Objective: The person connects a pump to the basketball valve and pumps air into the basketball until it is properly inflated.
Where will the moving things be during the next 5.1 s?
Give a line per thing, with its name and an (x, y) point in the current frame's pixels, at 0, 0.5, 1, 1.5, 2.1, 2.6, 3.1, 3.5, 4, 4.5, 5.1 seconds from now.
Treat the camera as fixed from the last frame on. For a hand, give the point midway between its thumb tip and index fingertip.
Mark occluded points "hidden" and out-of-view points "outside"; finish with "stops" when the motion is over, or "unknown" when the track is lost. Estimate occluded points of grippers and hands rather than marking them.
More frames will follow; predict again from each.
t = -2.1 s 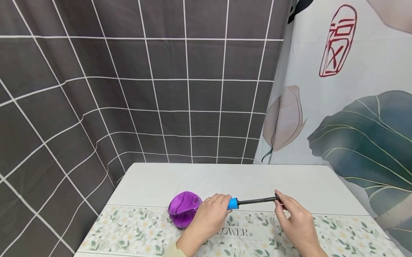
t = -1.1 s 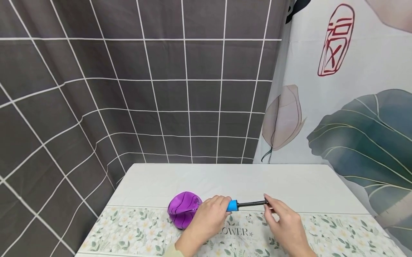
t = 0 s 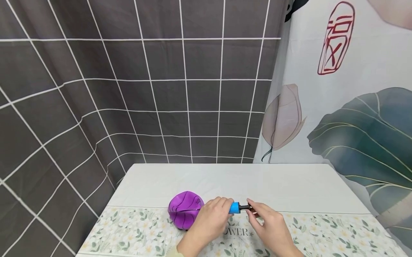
right hand: (251, 206) (277, 200) (264, 200) (254, 205) (276, 200) (249, 204) (262, 203) (275, 199) (249, 204) (267, 201) (264, 200)

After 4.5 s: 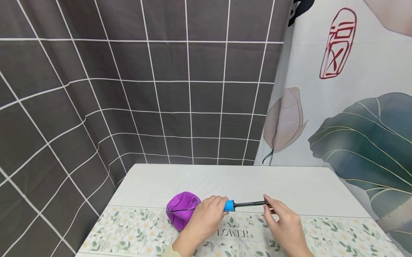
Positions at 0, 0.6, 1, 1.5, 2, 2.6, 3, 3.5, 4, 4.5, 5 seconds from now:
right hand: (269, 202) (265, 202) (249, 209) (275, 202) (261, 204) (264, 205) (274, 202) (249, 206) (264, 201) (268, 200) (248, 208)

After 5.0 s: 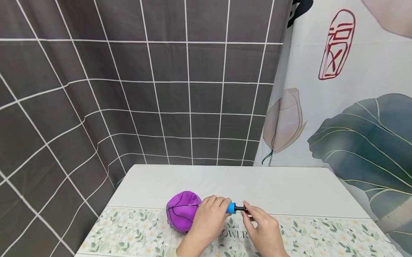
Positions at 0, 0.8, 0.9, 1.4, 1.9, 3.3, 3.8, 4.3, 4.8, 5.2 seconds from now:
left hand: (234, 209) (229, 205) (230, 205) (234, 209) (227, 204) (227, 205) (232, 207) (231, 208) (226, 205) (231, 208)
right hand: (248, 208) (271, 200) (266, 200) (248, 207) (273, 201) (273, 201) (253, 205) (258, 205) (270, 201) (251, 205)

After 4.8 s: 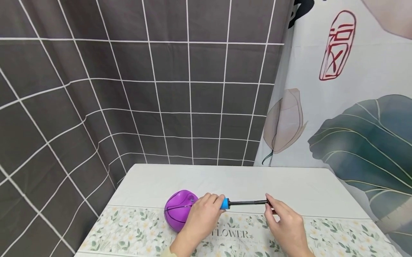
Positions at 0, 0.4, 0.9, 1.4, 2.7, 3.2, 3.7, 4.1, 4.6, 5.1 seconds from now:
right hand: (271, 201) (251, 205) (258, 204) (271, 200) (270, 200) (253, 206) (256, 206) (269, 203) (252, 207) (259, 205)

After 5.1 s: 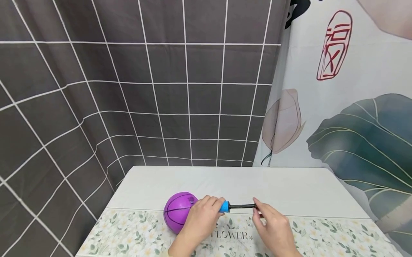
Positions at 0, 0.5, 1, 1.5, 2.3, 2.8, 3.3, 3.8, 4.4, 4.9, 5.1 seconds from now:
right hand: (258, 206) (267, 204) (247, 210) (262, 206) (249, 207) (258, 206) (269, 202) (248, 208) (268, 203) (262, 206) (251, 209)

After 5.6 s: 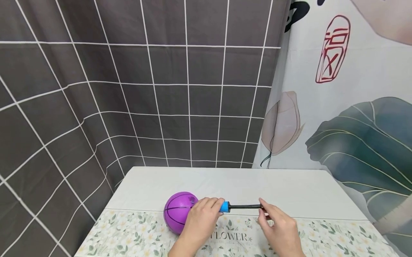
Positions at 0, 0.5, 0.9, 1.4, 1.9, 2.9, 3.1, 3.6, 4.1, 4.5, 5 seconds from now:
blue and black hand pump: (225, 206) (225, 207) (232, 212) (222, 207) (225, 210) (222, 206) (222, 207) (230, 212) (222, 209) (223, 207) (230, 213)
left hand: (226, 208) (226, 209) (233, 213) (223, 209) (226, 210) (223, 208) (223, 208) (232, 213) (224, 210) (224, 209) (232, 213)
right hand: (263, 206) (267, 206) (247, 212) (266, 207) (262, 209) (267, 206) (267, 206) (245, 212) (264, 208) (267, 207) (245, 213)

